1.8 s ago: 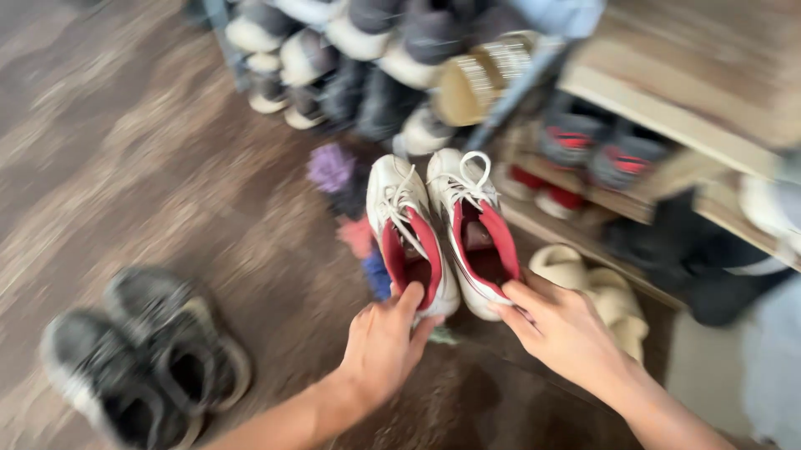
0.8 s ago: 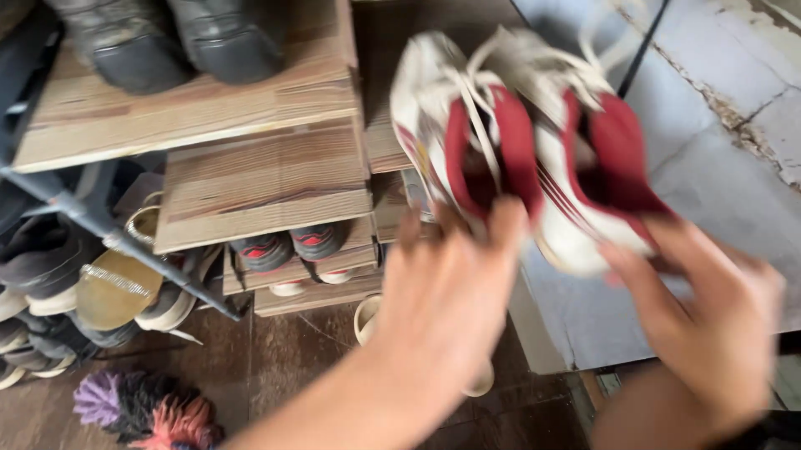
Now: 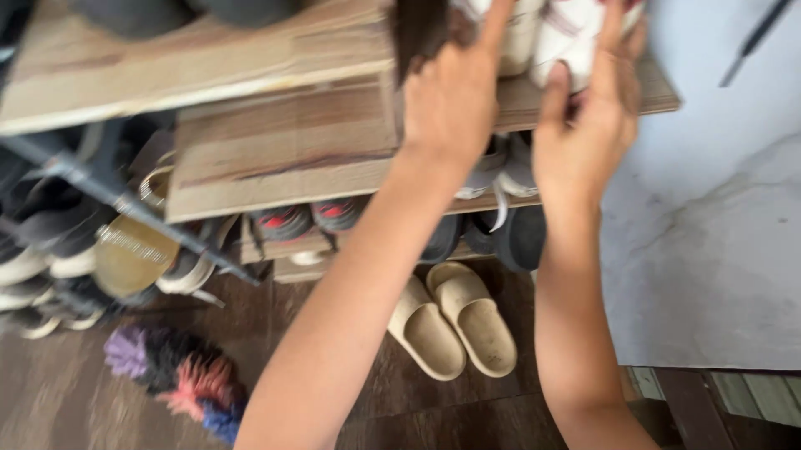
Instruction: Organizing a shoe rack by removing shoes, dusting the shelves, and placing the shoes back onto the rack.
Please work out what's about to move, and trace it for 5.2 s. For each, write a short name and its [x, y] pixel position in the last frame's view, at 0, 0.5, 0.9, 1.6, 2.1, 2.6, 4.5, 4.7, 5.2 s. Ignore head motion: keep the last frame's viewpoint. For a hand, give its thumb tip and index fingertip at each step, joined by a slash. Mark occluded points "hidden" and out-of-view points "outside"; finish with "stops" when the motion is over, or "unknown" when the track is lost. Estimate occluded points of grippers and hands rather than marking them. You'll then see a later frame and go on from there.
white sneaker with red lining: [501, 27] hidden hidden hidden hidden hidden [585, 1] [585, 1] hidden
white sneaker with red lining: [578, 37] hidden hidden hidden hidden hidden [566, 59] stops
gray knit Nike sneaker: outside outside outside outside outside outside hidden [322, 113] [245, 125]
gray knit Nike sneaker: outside outside outside outside outside [126, 393] [373, 94] [369, 103] [332, 113]
left hand: [465, 82]/outside [92, 412]/[61, 407] outside outside outside outside unknown
right hand: [567, 79]/[612, 24] [154, 367]/[138, 361] outside outside outside outside [390, 84]/[428, 25] [383, 92]/[413, 44] [526, 176]/[538, 134]

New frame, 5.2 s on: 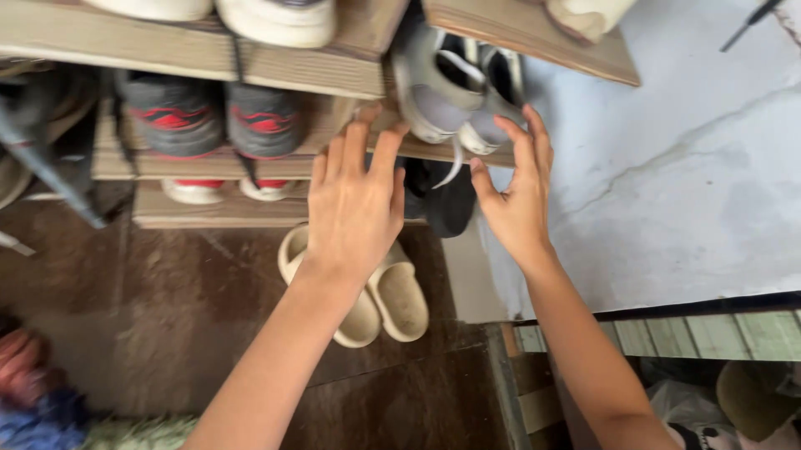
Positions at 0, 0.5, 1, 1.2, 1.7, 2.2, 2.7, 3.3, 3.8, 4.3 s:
gray canvas shoe with white laces: [438, 81] [453, 70] [439, 90] [432, 138] [291, 384] outside outside outside stops
gray canvas shoe with white laces: [496, 100] [503, 96] [501, 109] [498, 143] [418, 325] outside outside outside stops
dark gray sneaker with red logo: [265, 120] [265, 120] [265, 120] [265, 120] [265, 120] [265, 120] [265, 120] [265, 120] [265, 120] [277, 108]
left hand: [390, 167]/[397, 117] [435, 138]/[467, 75] [421, 169]/[449, 133] [420, 225]/[453, 199] [352, 449]/[369, 390] outside outside outside [187, 262]/[128, 227] [232, 141]/[178, 74]
right hand: [473, 163]/[493, 122] [482, 147]/[520, 108] [479, 175]/[519, 149] [487, 234]/[524, 206] [444, 402]/[463, 366] outside outside outside [273, 194]/[270, 141] [281, 160]/[321, 78]

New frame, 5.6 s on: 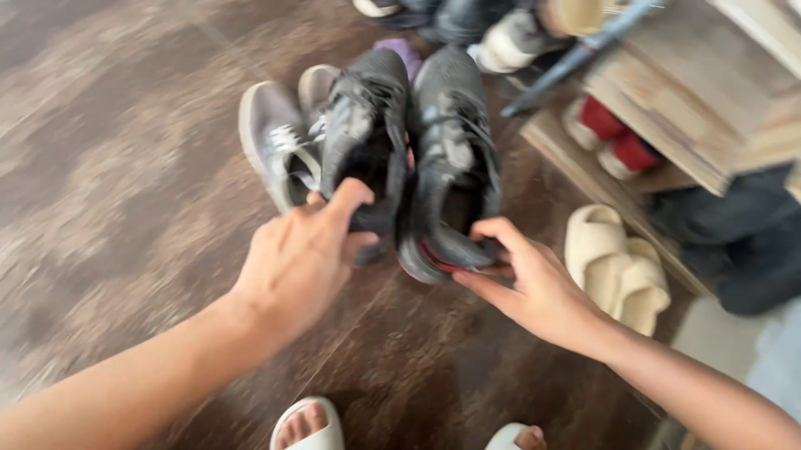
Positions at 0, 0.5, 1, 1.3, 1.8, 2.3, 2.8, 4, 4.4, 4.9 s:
dark gray sneaker with red logo: [365, 144] [144, 193] [164, 213] stops
dark gray sneaker with red logo: [451, 162] [194, 166] [228, 188] stops
multicolored yarn duster: [398, 53] [398, 53] [398, 53] [398, 53] [435, 122] [527, 137] outside outside outside outside
left hand: [367, 237]/[360, 201] [178, 267]/[148, 247] [275, 254]/[258, 222] [365, 232]/[354, 200] [446, 243]/[429, 209] [539, 267]/[520, 251] [726, 422]/[758, 386] [779, 306]/[781, 268] [773, 299]/[770, 260] [755, 307]/[760, 265]
right hand: [462, 277]/[471, 239] [250, 261]/[239, 228] [290, 240]/[270, 212] [403, 208]/[395, 191] [455, 241]/[457, 207] [547, 275]/[553, 247] [730, 445]/[755, 427] outside outside [777, 352]/[782, 343]

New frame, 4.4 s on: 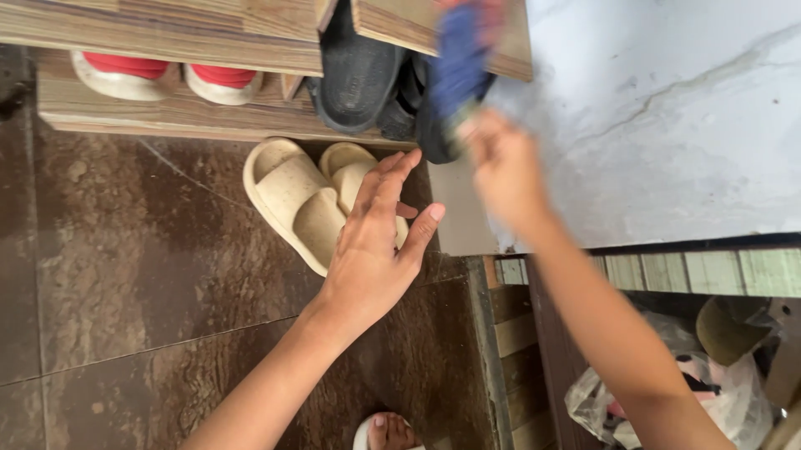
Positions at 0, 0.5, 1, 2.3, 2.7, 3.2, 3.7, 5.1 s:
multicolored yarn duster: [466, 31] [476, 62] [363, 119] outside [248, 23] [204, 151] [121, 249] outside
left hand: [444, 208]/[415, 151] [437, 232]/[409, 169] [372, 281]/[328, 209] [180, 263]/[167, 222] [203, 275]/[188, 228] [226, 311]/[207, 265] outside/[11, 411] outside
right hand: [476, 126]/[472, 125] [492, 221]/[490, 204] [457, 267]/[459, 239] [200, 84]/[196, 63] [309, 195]/[298, 174] [319, 294]/[308, 266] [235, 361]/[213, 330] outside

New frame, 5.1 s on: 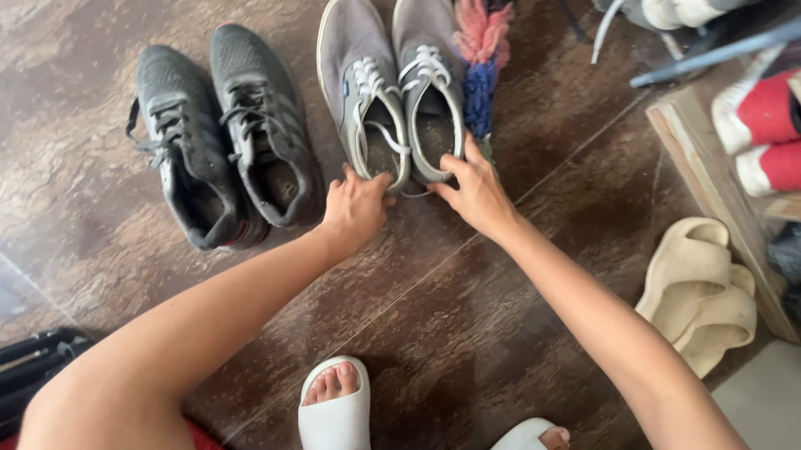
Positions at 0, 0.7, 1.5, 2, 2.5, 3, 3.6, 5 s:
gray canvas shoe with white laces: [363, 94] [664, 248] outside outside outside outside outside outside
gray canvas shoe with white laces: [429, 85] [738, 247] outside outside outside outside outside outside
dark gray sneaker with red logo: [190, 144] [190, 144] hidden hidden hidden hidden hidden [224, 166]
dark gray sneaker with red logo: [265, 125] [265, 125] [265, 125] [265, 125] [265, 125] [265, 125] [265, 125] [313, 153]
left hand: [384, 204]/[384, 188] [568, 337]/[575, 316] outside outside outside unknown
right hand: [430, 192]/[439, 169] [659, 360]/[681, 341] outside outside outside outside outside [334, 273]/[333, 239]

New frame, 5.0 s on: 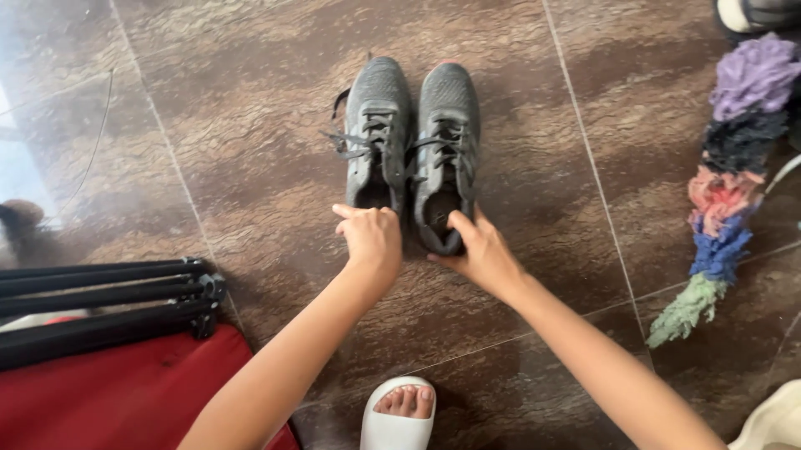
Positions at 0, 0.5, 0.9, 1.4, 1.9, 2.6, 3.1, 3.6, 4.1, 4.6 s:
dark gray sneaker with red logo: [377, 138] [521, 136] outside outside outside hidden hidden outside hidden hidden
dark gray sneaker with red logo: [446, 153] [597, 192] outside outside outside outside outside outside stops
left hand: [379, 225]/[370, 217] [500, 237]/[497, 210] [759, 353]/[786, 321] outside outside outside outside outside outside outside
right hand: [435, 258]/[449, 228] [551, 291]/[581, 270] outside outside outside outside outside outside outside outside

